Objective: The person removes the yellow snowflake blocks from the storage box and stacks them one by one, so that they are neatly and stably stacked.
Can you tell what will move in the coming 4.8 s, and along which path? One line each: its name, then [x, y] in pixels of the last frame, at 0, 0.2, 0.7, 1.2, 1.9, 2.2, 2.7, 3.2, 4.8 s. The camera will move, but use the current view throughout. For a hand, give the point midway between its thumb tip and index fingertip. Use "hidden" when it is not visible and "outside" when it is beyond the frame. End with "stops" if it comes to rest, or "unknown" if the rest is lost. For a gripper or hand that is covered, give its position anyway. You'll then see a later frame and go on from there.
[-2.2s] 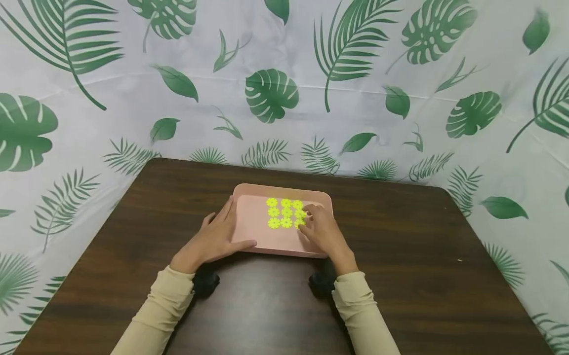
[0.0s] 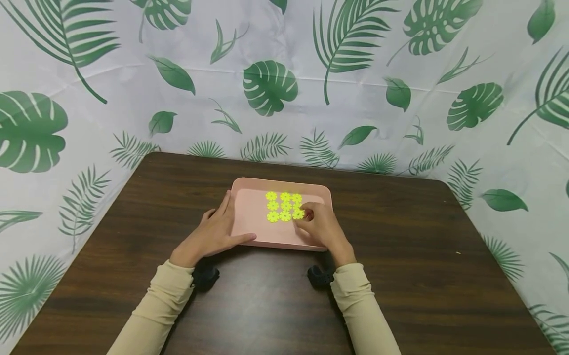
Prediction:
yellow snowflake block: [298, 214] [302, 208] [326, 206] [363, 206] [370, 221] stops
right hand: [300, 216] [303, 211] [329, 208] [366, 208] [373, 222] [373, 223] [375, 210] [351, 196] [287, 218]

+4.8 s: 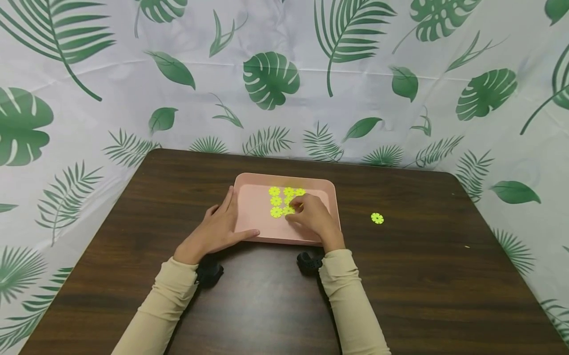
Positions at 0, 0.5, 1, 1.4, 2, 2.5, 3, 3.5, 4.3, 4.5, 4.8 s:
yellow snowflake block: [289, 211] [289, 211] [289, 212] [290, 212] [288, 211] [288, 212] [289, 212] [298, 203] [363, 206] [380, 208] [386, 213]
right hand: [290, 213] [290, 213] [291, 214] [293, 214] [290, 214] [290, 215] [294, 220] [301, 211] [366, 209] [382, 211] [388, 215]

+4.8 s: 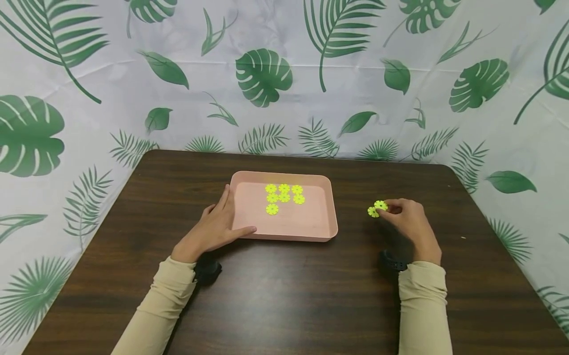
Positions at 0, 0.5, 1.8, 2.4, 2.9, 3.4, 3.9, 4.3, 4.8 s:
right hand: [383, 208] [379, 212] [372, 200] [326, 189] [279, 191] [275, 208] stops

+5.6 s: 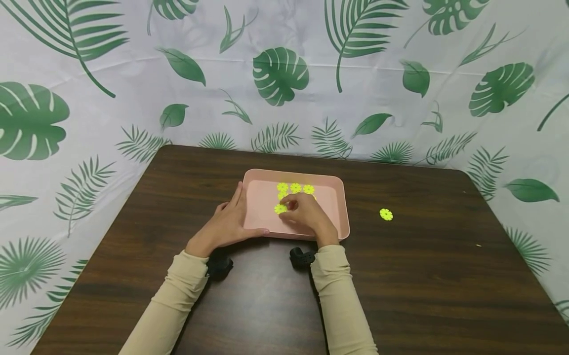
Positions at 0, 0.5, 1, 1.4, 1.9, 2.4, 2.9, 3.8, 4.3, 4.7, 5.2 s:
yellow snowflake block: [280, 209] [279, 208] [281, 209] [288, 199] [308, 192] [337, 194] [367, 195] [387, 212] stops
right hand: [283, 211] [282, 211] [284, 211] [291, 200] [309, 196] [339, 197] [370, 198] [392, 214] [387, 211] stops

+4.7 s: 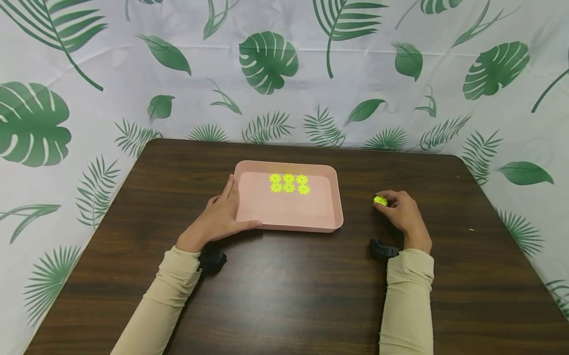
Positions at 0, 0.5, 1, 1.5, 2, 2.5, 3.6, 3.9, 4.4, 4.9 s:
yellow snowflake block: [304, 189] [304, 189] [304, 189] [304, 189] [304, 189] [304, 189] [302, 187] [302, 186] [302, 183] [310, 179]
right hand: [378, 200] [379, 201] [378, 187] [345, 177] [312, 180] [297, 185] [304, 187] [304, 188] [304, 186] [311, 179]

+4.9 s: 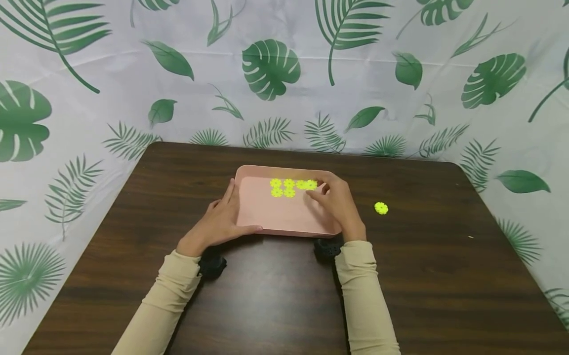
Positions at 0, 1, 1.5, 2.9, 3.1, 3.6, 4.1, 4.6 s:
yellow snowflake block: [311, 184] [369, 191] [392, 199] [381, 206] stops
right hand: [311, 185] [370, 193] [393, 200] [386, 202] [390, 198] [380, 183] [349, 172] [310, 170]

